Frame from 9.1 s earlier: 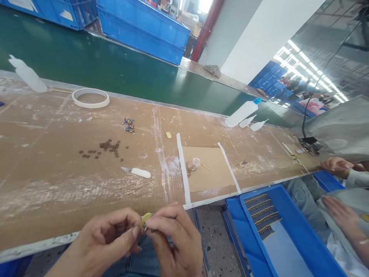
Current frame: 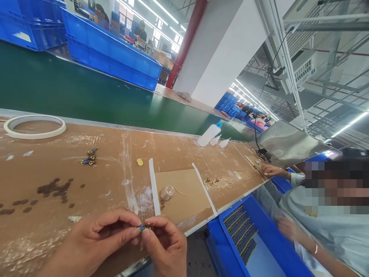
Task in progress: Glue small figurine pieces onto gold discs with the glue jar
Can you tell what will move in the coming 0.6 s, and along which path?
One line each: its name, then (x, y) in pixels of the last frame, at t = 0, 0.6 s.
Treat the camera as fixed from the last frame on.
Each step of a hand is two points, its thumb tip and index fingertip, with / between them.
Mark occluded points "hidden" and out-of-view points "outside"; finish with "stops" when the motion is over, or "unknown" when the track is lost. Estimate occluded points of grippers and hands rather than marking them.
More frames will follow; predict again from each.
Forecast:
gold disc with small blue figurine: (144, 227) (174, 210)
left hand: (139, 225)/(140, 229) (137, 161)/(135, 163)
right hand: (144, 230)/(145, 223) (179, 213)/(177, 208)

